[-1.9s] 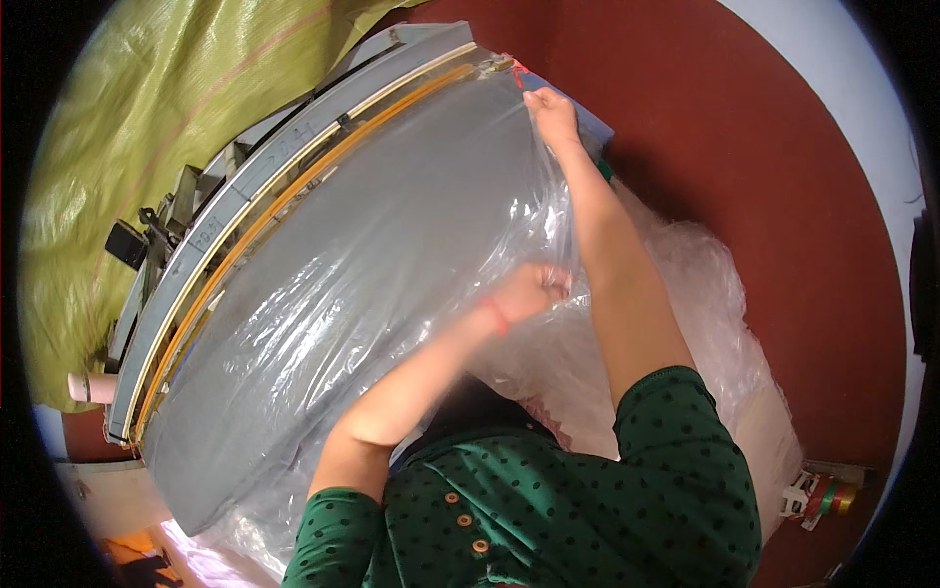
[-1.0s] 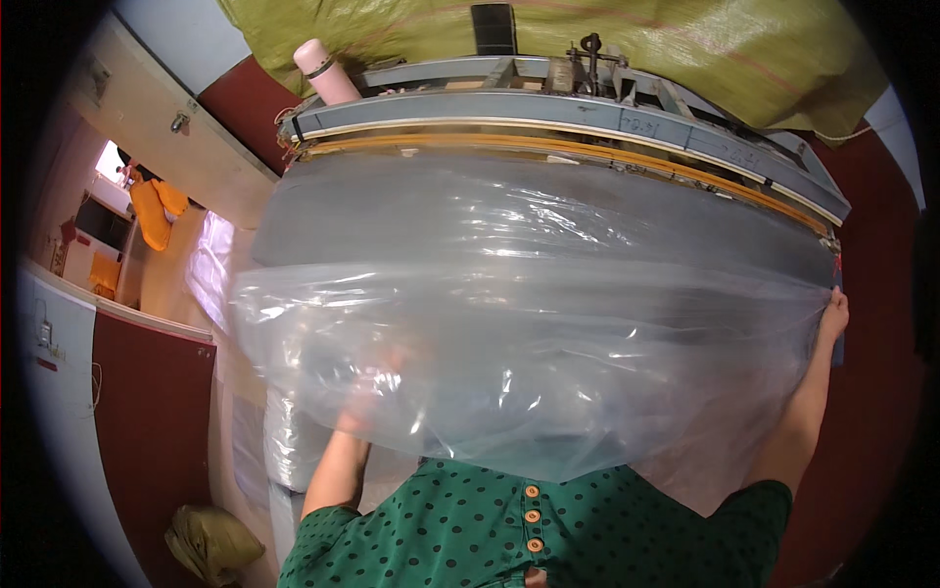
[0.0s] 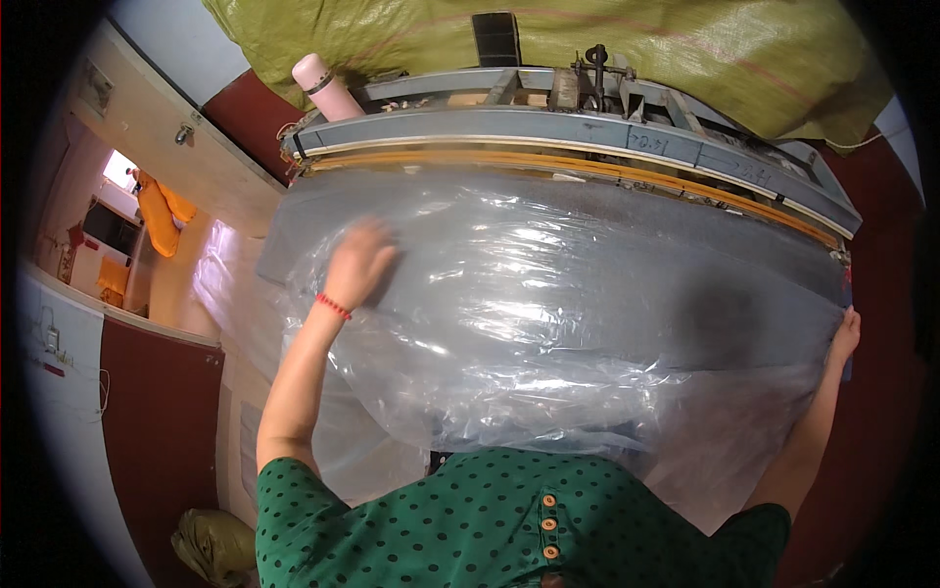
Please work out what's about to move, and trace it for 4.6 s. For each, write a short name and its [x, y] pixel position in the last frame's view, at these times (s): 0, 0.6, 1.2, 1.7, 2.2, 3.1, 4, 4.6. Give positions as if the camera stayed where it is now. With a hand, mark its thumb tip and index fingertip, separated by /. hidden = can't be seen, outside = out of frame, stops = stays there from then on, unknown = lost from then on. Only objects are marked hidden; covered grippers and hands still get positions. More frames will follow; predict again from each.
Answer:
clear plastic sheet: [529, 309] [552, 307] [604, 292] [607, 282] [599, 313] [537, 324] [469, 353] [508, 352]
left hand: [387, 252]/[383, 234] [417, 188]/[410, 185] [351, 159]/[352, 170] [341, 163]/[345, 165] [392, 183]/[395, 181] [451, 313]/[453, 310] [194, 272]/[193, 252] [344, 265]/[338, 258]
right hand: [851, 305]/[847, 309] [870, 337]/[862, 337] [820, 228]/[818, 234] [835, 243]/[831, 245] [871, 299]/[873, 302] [695, 210]/[696, 211] [846, 302]/[846, 309] [844, 316]/[844, 322]

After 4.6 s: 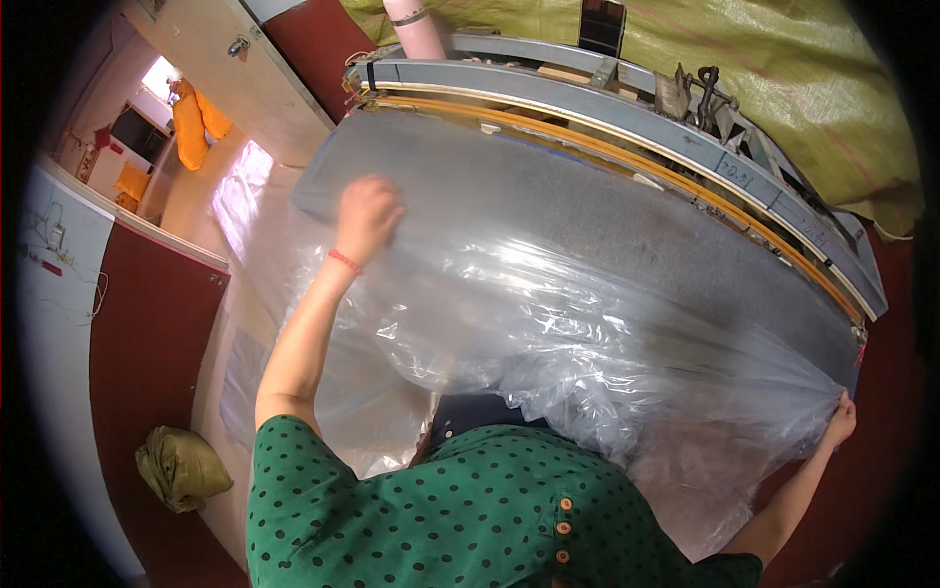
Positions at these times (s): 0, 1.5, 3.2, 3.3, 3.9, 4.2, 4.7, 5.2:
clear plastic sheet: [543, 338] [647, 306] [563, 321] [555, 321] [594, 300] [633, 309] [654, 363] [671, 366]
left hand: [398, 208]/[394, 199] [396, 116]/[400, 123] [414, 234]/[420, 226] [410, 244]/[416, 236] [242, 101]/[230, 88] [372, 156]/[353, 131] [561, 196]/[562, 191] [761, 335]/[766, 324]
right hand: [846, 393]/[844, 399] [865, 354]/[860, 354] [580, 232]/[586, 219] [583, 236]/[587, 233] [864, 432]/[859, 435] [846, 417]/[845, 423] [848, 413]/[848, 416] [847, 404]/[847, 413]

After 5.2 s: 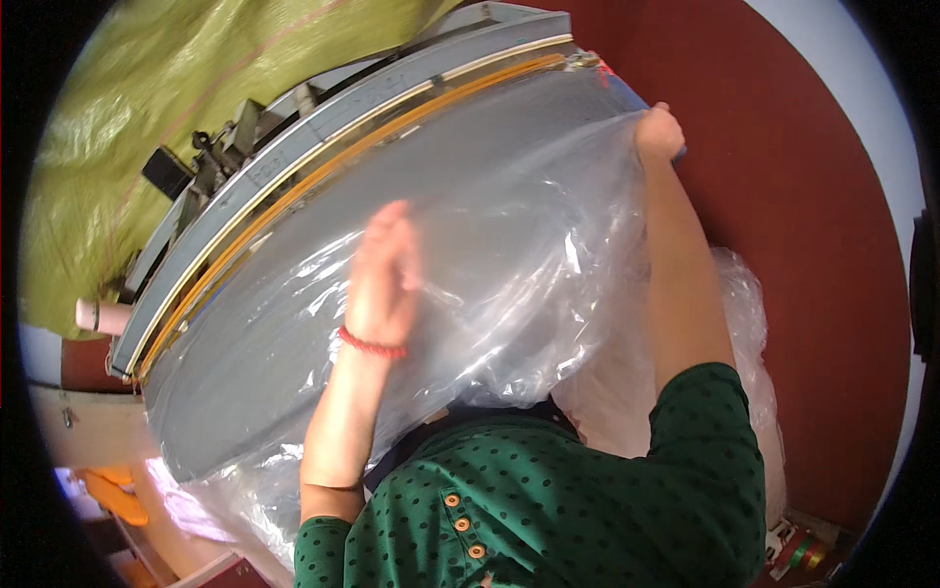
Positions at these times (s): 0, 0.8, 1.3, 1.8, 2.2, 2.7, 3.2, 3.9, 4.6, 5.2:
clear plastic sheet: [470, 287] [449, 289] [451, 288] [403, 288] [384, 285] [390, 299] [342, 360] [313, 363] [309, 357] [413, 295]
left hand: [405, 232]/[409, 213] [376, 218]/[370, 215] [379, 227]/[363, 221] [218, 268]/[225, 271] [211, 277]/[211, 282] [220, 280]/[227, 279] [235, 308]/[229, 309] [218, 426]/[219, 422] [181, 431]/[166, 430] [158, 343]/[157, 338]
right hand: [648, 112]/[659, 116] [648, 111]/[657, 116] [681, 107]/[681, 110] [501, 85]/[507, 92] [486, 81]/[494, 84] [507, 86]/[518, 84] [288, 252]/[257, 219] [358, 155]/[356, 157] [649, 107]/[661, 113] [621, 101]/[627, 102]

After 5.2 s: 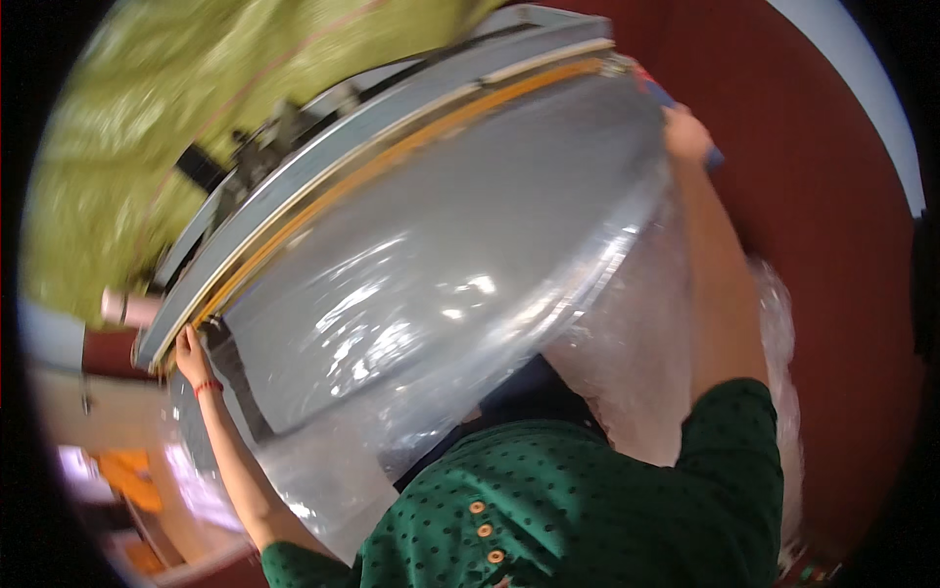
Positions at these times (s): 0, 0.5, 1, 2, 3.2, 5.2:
clear plastic sheet: [463, 294] [512, 280] [478, 348] [380, 350] [412, 299] [420, 352]
left hand: [190, 323]/[189, 319] [639, 278]/[621, 255] [203, 468]/[210, 461] [262, 379]/[240, 353] [192, 341]/[196, 344] [401, 479]/[391, 458]
right hand: [670, 113]/[676, 115] [674, 113]/[682, 121] [686, 118]/[690, 122] [689, 114]/[698, 121] [610, 77]/[613, 80] [644, 129]/[657, 135]

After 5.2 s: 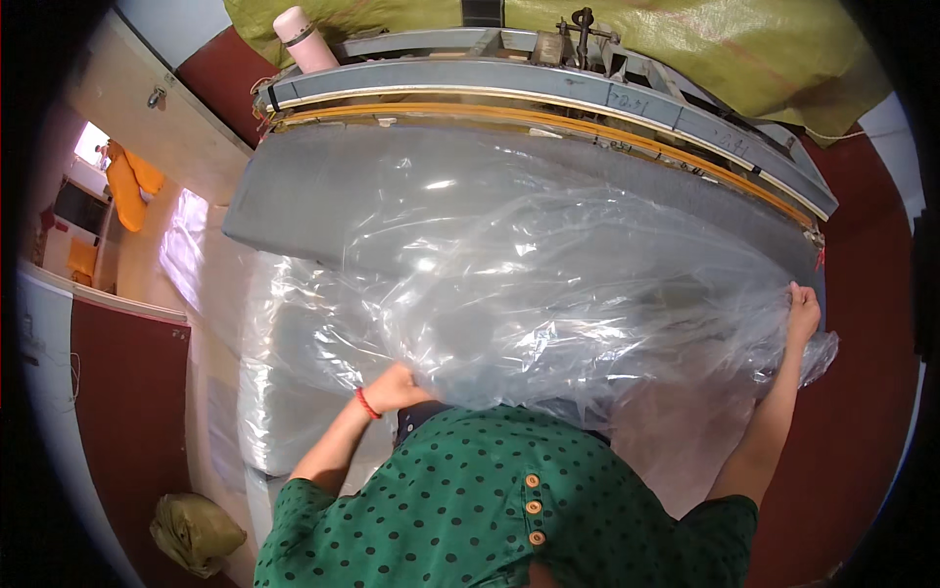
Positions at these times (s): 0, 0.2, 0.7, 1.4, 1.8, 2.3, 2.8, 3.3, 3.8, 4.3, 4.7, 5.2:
clear plastic sheet: [543, 301] [551, 297] [546, 283] [569, 292] [575, 305] [590, 278] [574, 254] [571, 265] [560, 304] [536, 299] [502, 249] [487, 252]
left hand: [429, 393]/[435, 368] [320, 280]/[329, 275] [396, 174]/[410, 131] [449, 131]/[449, 127] [477, 144]/[468, 138] [389, 102]/[392, 112] [358, 106]/[354, 115] [347, 130]/[339, 134] [444, 176]/[455, 184] [447, 219]/[464, 200] [217, 185]/[205, 194] [256, 202]/[241, 195]
right hand: [796, 283]/[798, 294] [796, 286]/[799, 295] [799, 302]/[801, 313] [807, 348]/[806, 358] [811, 390]/[808, 394] [819, 261]/[818, 264] [785, 208]/[787, 215] [792, 227]/[786, 235] [781, 258]/[782, 253] [616, 152]/[605, 151] [834, 272]/[826, 265] [825, 309]/[823, 318]

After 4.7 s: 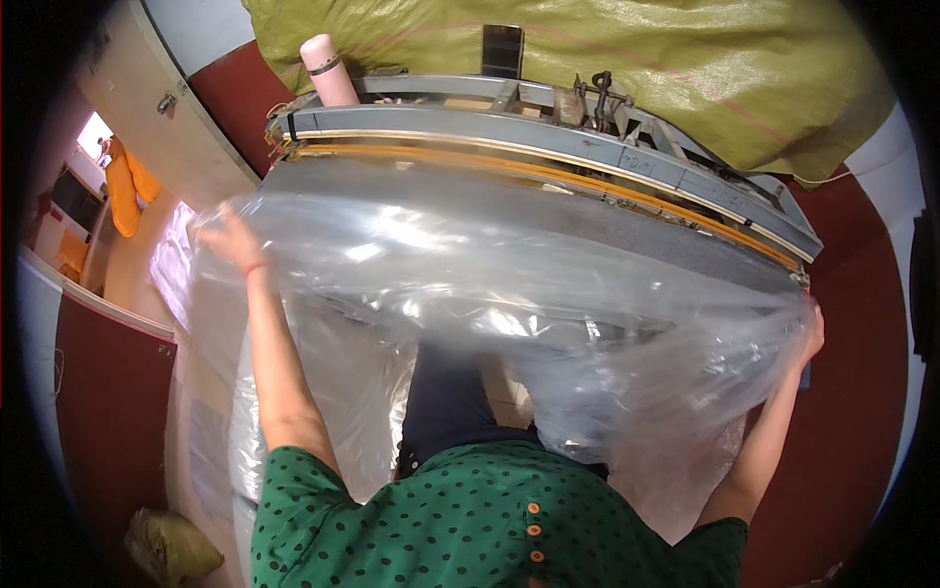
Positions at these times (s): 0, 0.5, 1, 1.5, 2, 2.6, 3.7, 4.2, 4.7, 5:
clear plastic sheet: [521, 301] [501, 301] [595, 356] [652, 374] [625, 365] [599, 352] [541, 324] [556, 335] [598, 335] [593, 311]
left hand: [233, 209]/[219, 216] [267, 230]/[252, 221] [414, 209]/[419, 205] [565, 398]/[574, 385] [452, 390]/[467, 360] [464, 376]/[452, 357] [418, 234]/[423, 200] [430, 205]/[422, 201] [412, 165]/[408, 168] [365, 151]/[366, 162]
right hand: [820, 310]/[812, 304] [812, 345]/[810, 353] [809, 343]/[807, 352] [806, 334]/[804, 342] [804, 329]/[802, 336] [805, 330]/[805, 338] [810, 334]/[805, 341] [830, 354]/[824, 350] [845, 354]/[836, 348] [795, 278]/[794, 285]

